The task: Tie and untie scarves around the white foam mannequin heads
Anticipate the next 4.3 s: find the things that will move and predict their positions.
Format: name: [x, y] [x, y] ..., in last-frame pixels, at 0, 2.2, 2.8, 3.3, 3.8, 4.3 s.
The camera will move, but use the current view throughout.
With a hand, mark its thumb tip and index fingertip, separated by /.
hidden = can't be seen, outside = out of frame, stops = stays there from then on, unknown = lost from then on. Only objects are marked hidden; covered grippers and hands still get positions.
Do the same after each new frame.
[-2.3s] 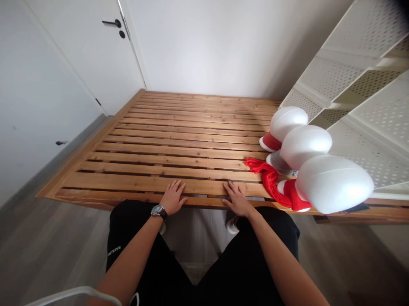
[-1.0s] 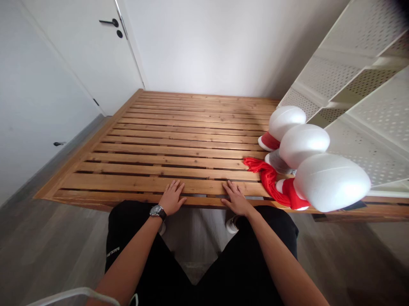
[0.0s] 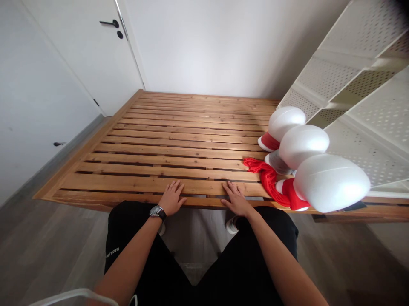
white foam mannequin head: [328, 183] [326, 182] outside hidden [218, 155] [205, 157]
bright red scarf: [270, 181] [270, 185] [301, 204] [340, 270] [207, 214] [198, 198]

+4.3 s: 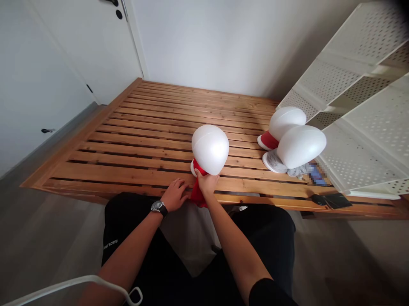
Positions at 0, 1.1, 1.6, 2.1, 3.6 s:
bright red scarf: [197, 192] [201, 194] [196, 196] [195, 192] [193, 179]
right hand: [198, 169]/[212, 163] [205, 174]/[204, 180] unknown

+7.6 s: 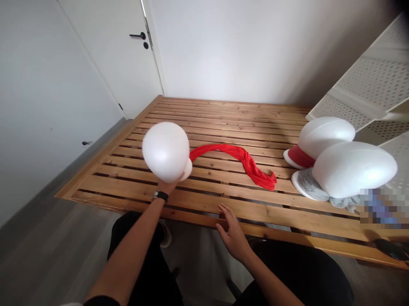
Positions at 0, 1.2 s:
white foam mannequin head: [167, 154] [167, 124]
left hand: [178, 170]/[168, 162] [174, 153]/[159, 145]
right hand: [220, 223]/[219, 206] [263, 201]/[264, 191]

